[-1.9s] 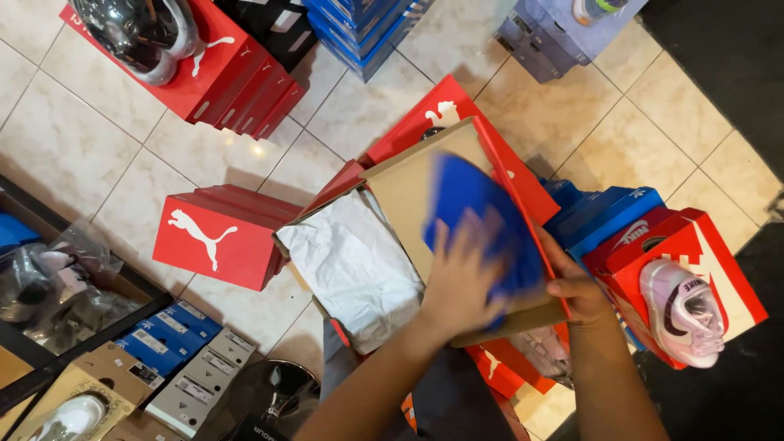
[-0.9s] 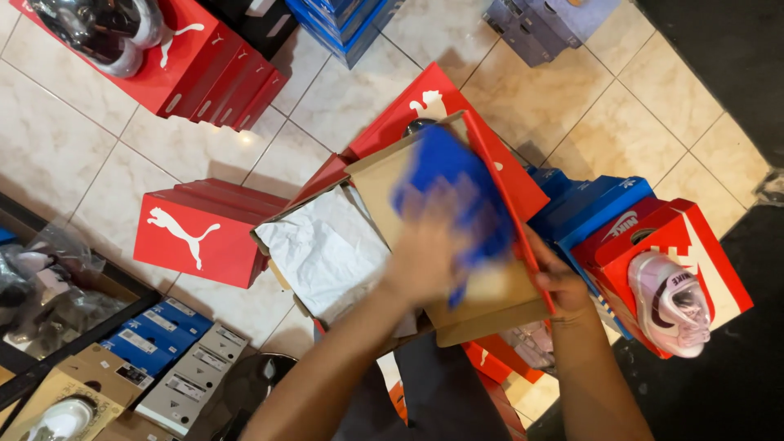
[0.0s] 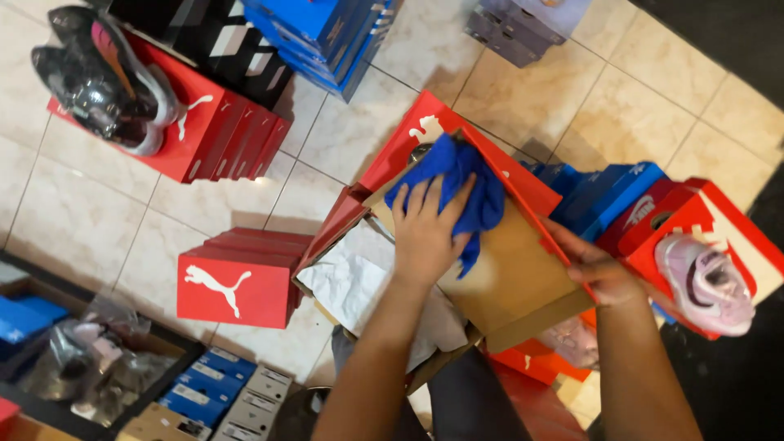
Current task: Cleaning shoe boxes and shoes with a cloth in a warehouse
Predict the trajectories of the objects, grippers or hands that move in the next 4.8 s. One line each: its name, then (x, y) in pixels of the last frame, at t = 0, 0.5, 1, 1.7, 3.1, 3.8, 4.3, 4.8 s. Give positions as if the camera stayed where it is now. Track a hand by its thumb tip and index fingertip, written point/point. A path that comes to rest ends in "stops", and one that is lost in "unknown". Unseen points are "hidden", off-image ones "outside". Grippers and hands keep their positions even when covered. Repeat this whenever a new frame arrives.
blue cleaning cloth: (451, 196) (441, 224) (285, 409) (333, 308) (533, 305) (513, 297) (544, 305) (505, 413)
red Puma shoe box: (439, 263) (466, 245) (426, 272) (413, 242) (549, 270) (528, 259) (548, 265) (598, 380)
left hand: (473, 240)/(476, 194) (444, 266)/(459, 227) (324, 378)/(297, 369) (371, 277)/(356, 248) (547, 280)/(534, 269) (524, 272)/(512, 260) (546, 280)/(544, 269) (498, 388)/(496, 385)
right hand: (572, 272)/(543, 219) (596, 319)/(571, 235) (429, 397)/(433, 361) (480, 301)/(510, 276) (646, 287)/(651, 270) (607, 275)/(619, 260) (605, 280)/(623, 266) (524, 396)/(510, 375)

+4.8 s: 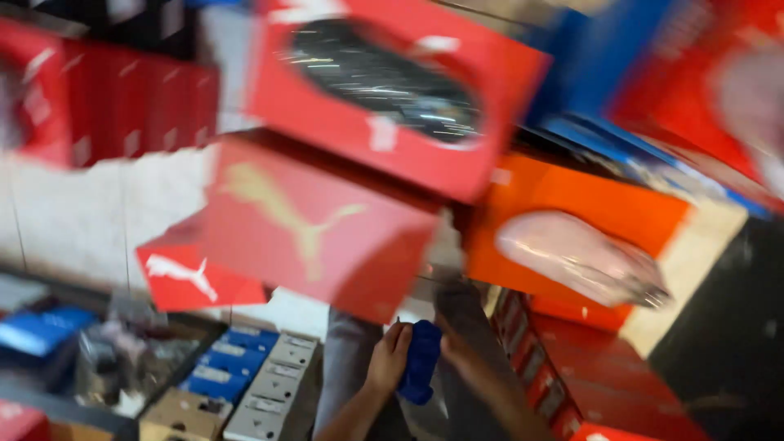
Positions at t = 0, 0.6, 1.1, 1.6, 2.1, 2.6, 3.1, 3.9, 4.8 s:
blue cleaning cloth: (419, 361) (279, 319) (297, 342) (317, 354) (350, 372) (411, 407) (243, 354) (333, 361) (306, 344)
red Puma shoe box: (196, 272) (234, 288) (247, 313) (212, 372) (371, 271) (346, 296) (363, 334) (337, 287) (330, 297)
left hand: (406, 330)/(411, 329) (166, 293)/(137, 296) (143, 314)/(148, 313) outside (194, 295)/(198, 281) (195, 306)/(184, 286) (194, 321)/(187, 277) (165, 280)/(183, 259) (150, 278)/(177, 254)
right hand: (444, 338)/(439, 316) (285, 312)/(282, 303) (293, 335)/(304, 322) unknown

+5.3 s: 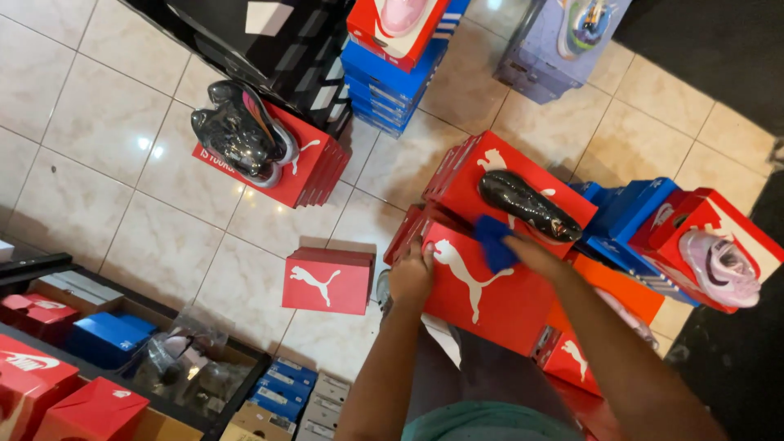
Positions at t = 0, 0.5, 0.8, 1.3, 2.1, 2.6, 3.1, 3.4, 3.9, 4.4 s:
blue cleaning cloth: (494, 243) (440, 216) (531, 249) (515, 244) (561, 253) (477, 222) (522, 288) (451, 234) (470, 234) (544, 269)
red Puma shoe box: (484, 289) (482, 288) (491, 289) (500, 286) (501, 274) (508, 284) (508, 271) (507, 271) (512, 271) (516, 263)
left hand: (431, 247)/(419, 241) (431, 248)/(416, 243) (436, 247)/(422, 245) (442, 241)/(426, 238) (445, 232)/(431, 232) (446, 234)/(438, 234) (446, 232)/(439, 227) (398, 233)/(413, 226) (390, 243)/(405, 220) (442, 241)/(433, 223)
right hand: (490, 241)/(494, 235) (449, 214)/(445, 211) (527, 246)/(524, 242) (526, 247)/(510, 233) (569, 260)/(547, 242) (465, 236)/(470, 194) (509, 326)/(499, 285) (439, 274)/(435, 230) (468, 261)/(471, 216) (545, 297)/(524, 276)

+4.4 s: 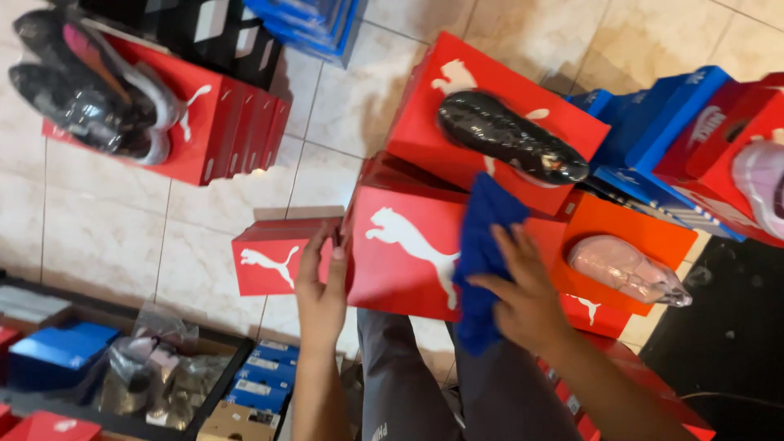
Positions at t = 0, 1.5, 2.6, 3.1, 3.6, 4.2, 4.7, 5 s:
blue cleaning cloth: (486, 260) (388, 224) (562, 266) (538, 307) (529, 299) (420, 253) (374, 256) (342, 288)
red Puma shoe box: (451, 257) (471, 262) (461, 236) (463, 239) (468, 239) (489, 252) (464, 261) (457, 261)
left hand: (338, 250)/(328, 224) (340, 222)/(351, 205) (393, 222)/(381, 228) (391, 222)/(378, 231) (394, 226)/(378, 227) (409, 283)/(377, 244) (377, 222)/(358, 190) (350, 292)/(348, 253)
right hand: (492, 296)/(460, 276) (386, 269)/(367, 224) (543, 286)/(571, 245) (542, 304)/(557, 269) (543, 289)/(563, 254) (467, 268)/(463, 232) (449, 262)/(491, 218) (447, 264)/(490, 222)

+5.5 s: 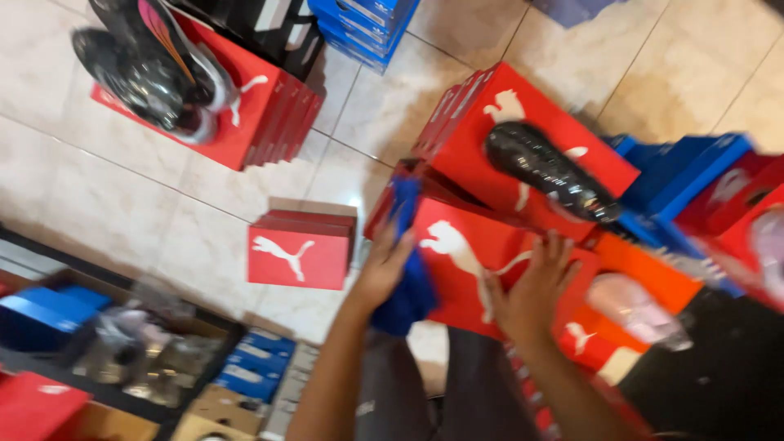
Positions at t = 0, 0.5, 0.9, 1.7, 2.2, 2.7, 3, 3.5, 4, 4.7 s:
blue cleaning cloth: (402, 263) (457, 324) (399, 278) (468, 314) (537, 362) (602, 186) (619, 221) (600, 217) (600, 220) (556, 144)
red Puma shoe box: (496, 272) (464, 270) (477, 262) (471, 262) (481, 274) (514, 226) (513, 229) (477, 220) (453, 220) (469, 227)
left hand: (412, 238)/(409, 212) (446, 327)/(453, 314) (397, 283)/(396, 272) (452, 301)/(424, 289) (532, 375)/(521, 356) (623, 178)/(582, 136) (625, 256)/(650, 203) (606, 247)/(627, 188) (605, 242)/(638, 204) (565, 174)/(576, 98)
right hand: (483, 273)/(534, 242) (485, 258)/(510, 223) (491, 253)/(495, 203) (489, 253)/(491, 209) (525, 241)/(500, 210) (677, 183)/(630, 176) (688, 192)/(641, 186) (664, 203)/(621, 193) (647, 213)/(609, 202) (632, 218)/(596, 206)

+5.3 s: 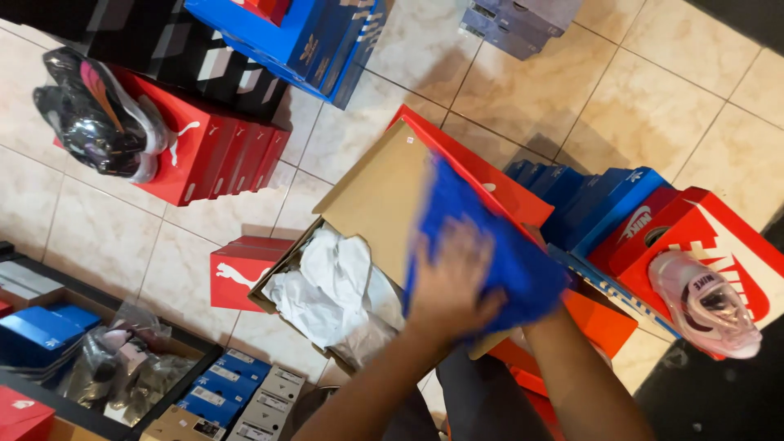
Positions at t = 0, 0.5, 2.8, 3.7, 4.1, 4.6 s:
blue cleaning cloth: (484, 257) (479, 267) hidden (537, 344) (531, 328) (554, 337)
red Puma shoe box: (398, 251) (392, 253) outside (607, 316) (590, 298) (594, 305)
left hand: (495, 280)/(485, 227) (492, 298)/(490, 246) unknown
right hand: (549, 252)/(518, 238) (571, 267)/(528, 246) outside/(739, 429) (666, 312)/(671, 302) (639, 298)/(652, 293) (628, 302)/(638, 298)

